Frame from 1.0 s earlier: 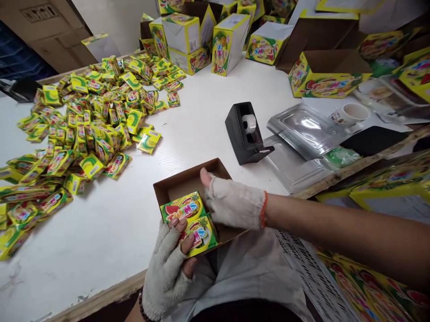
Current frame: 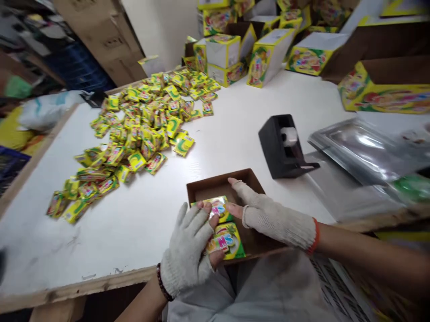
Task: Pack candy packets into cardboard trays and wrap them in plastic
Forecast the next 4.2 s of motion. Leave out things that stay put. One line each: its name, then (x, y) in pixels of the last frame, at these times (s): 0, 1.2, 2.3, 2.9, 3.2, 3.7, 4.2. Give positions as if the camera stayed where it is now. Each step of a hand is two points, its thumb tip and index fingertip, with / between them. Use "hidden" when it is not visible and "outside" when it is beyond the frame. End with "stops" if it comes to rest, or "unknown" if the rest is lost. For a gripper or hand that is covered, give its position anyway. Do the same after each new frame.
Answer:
stack of yellow candy packets: hidden (183, 150) (155, 158) (172, 173) (173, 173) (173, 169) hidden
left hand: (220, 251)/(219, 217) (165, 169)/(167, 172) (142, 159)/(152, 162) (154, 166)/(157, 164) (145, 170)/(139, 165) (157, 159)/(164, 158) (238, 249)/(224, 219)
right hand: (219, 202)/(218, 187) (189, 152)/(185, 148) (154, 161)/(158, 159) (185, 174)/(168, 164) (187, 177)/(166, 159) (181, 180)/(166, 161) unknown

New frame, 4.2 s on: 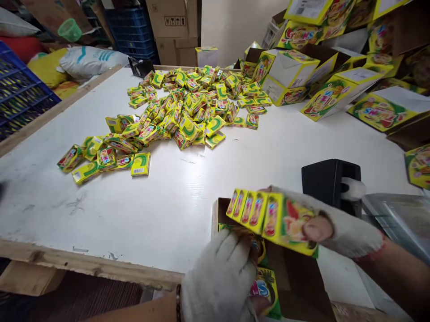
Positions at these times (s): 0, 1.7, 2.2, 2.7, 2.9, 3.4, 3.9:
stack of yellow candy packets: hidden hidden hidden (191, 171) (187, 179) (186, 180) (202, 159)
left hand: (277, 309)/(261, 258) (220, 211)/(212, 191) (171, 175)/(161, 164) (180, 166)/(194, 173) (129, 165)/(129, 164) (181, 176)/(184, 168) (194, 188)/(193, 173)

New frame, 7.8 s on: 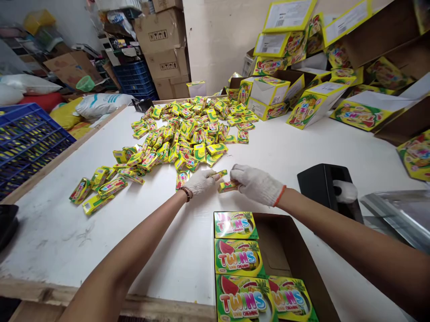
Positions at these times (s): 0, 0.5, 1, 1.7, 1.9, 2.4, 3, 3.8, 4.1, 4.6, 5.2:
stack of yellow candy packets: (227, 182) (218, 184) (229, 175) (279, 265) (272, 263) stops
yellow candy packet: (183, 180) (183, 180) (183, 180) (183, 180) (183, 180) (185, 179) (276, 221) (266, 231) (263, 235) stops
left hand: (218, 177)/(215, 182) (208, 164)/(215, 168) (214, 174)/(214, 171) outside/(277, 292) outside/(280, 299) (190, 186)/(181, 176) (256, 242)/(260, 208) (252, 261)/(246, 227) (252, 263)/(246, 229) stops
right hand: (238, 183)/(232, 184) (221, 186)/(215, 182) (231, 179)/(229, 171) (279, 259)/(275, 259) (267, 262)/(266, 257) (280, 267)/(257, 247) (289, 216)/(277, 214) unknown

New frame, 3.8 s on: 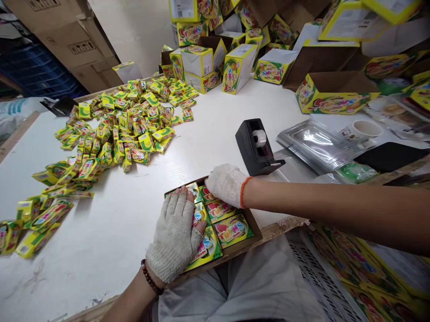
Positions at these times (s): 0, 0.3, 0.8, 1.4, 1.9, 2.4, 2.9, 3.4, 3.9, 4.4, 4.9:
yellow candy packet: hidden hidden hidden hidden hidden hidden (143, 148) (212, 168) (211, 193) (209, 193) (213, 189)
left hand: (202, 217)/(194, 194) (202, 219)/(193, 195) (203, 220)/(193, 194) (202, 220)/(193, 195) (203, 220)/(193, 194) (155, 165)/(151, 158) (133, 155)/(131, 145) (214, 215)/(212, 218) (218, 235)/(215, 221) (219, 237)/(215, 228) (137, 152)/(128, 145)

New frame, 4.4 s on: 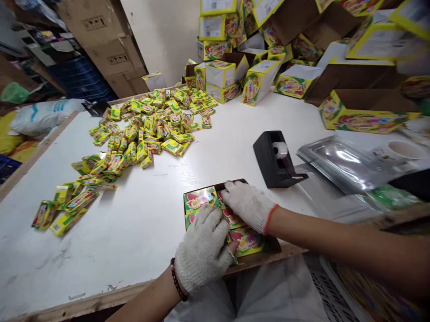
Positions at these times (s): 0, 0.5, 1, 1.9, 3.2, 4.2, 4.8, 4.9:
handful of yellow candy packets: hidden hidden hidden (187, 187) (203, 207) (206, 207) (239, 196) (239, 209)
yellow candy packet: hidden hidden (131, 181) (126, 207) stops
yellow candy packet: hidden hidden (151, 175) (141, 189) stops
left hand: (236, 243)/(232, 233) (160, 153)/(152, 145) (161, 184)/(160, 172) (188, 199)/(182, 176) (200, 210)/(195, 207) (198, 206)/(196, 207) (234, 240)/(230, 221) (231, 250)/(232, 229)
right hand: (231, 198)/(226, 198) (238, 204)/(225, 199) (236, 206)/(223, 198) (187, 214)/(186, 192) (251, 245)/(238, 233) (246, 230)/(238, 227) (245, 197)/(235, 196) (246, 204)/(241, 205)

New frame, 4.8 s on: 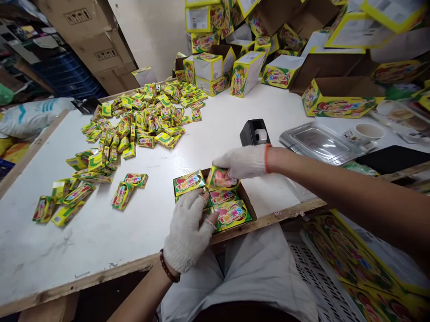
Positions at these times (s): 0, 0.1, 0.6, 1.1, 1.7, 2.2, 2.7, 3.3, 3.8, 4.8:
handful of yellow candy packets: (221, 178) (223, 190) (224, 194) (224, 194) (224, 194) (224, 194) hidden hidden hidden hidden
yellow candy packet: (122, 196) (122, 196) (120, 190) (186, 175) (219, 175) (215, 180) (211, 182) (211, 183) (214, 180) (214, 180)
yellow candy packet: (136, 180) (136, 180) (136, 180) (136, 180) (136, 180) (136, 180) (136, 180) (136, 180) (137, 182) (216, 196)
left hand: (214, 212)/(211, 197) (213, 221)/(214, 204) (131, 192)/(120, 185) (187, 181)/(182, 161) (207, 199)/(198, 179) (209, 199)/(196, 178) (208, 199)/(196, 179) (212, 201)/(198, 181) (133, 192)/(136, 178) (149, 181)/(146, 172)
right hand: (226, 178)/(217, 178) (228, 184)/(224, 187) (223, 190)/(214, 186) (199, 166)/(192, 165) (223, 168)/(216, 168) (218, 173)/(216, 173) (214, 181)/(211, 175) (220, 191)/(210, 183) (227, 202)/(209, 189) (238, 203)/(231, 209)

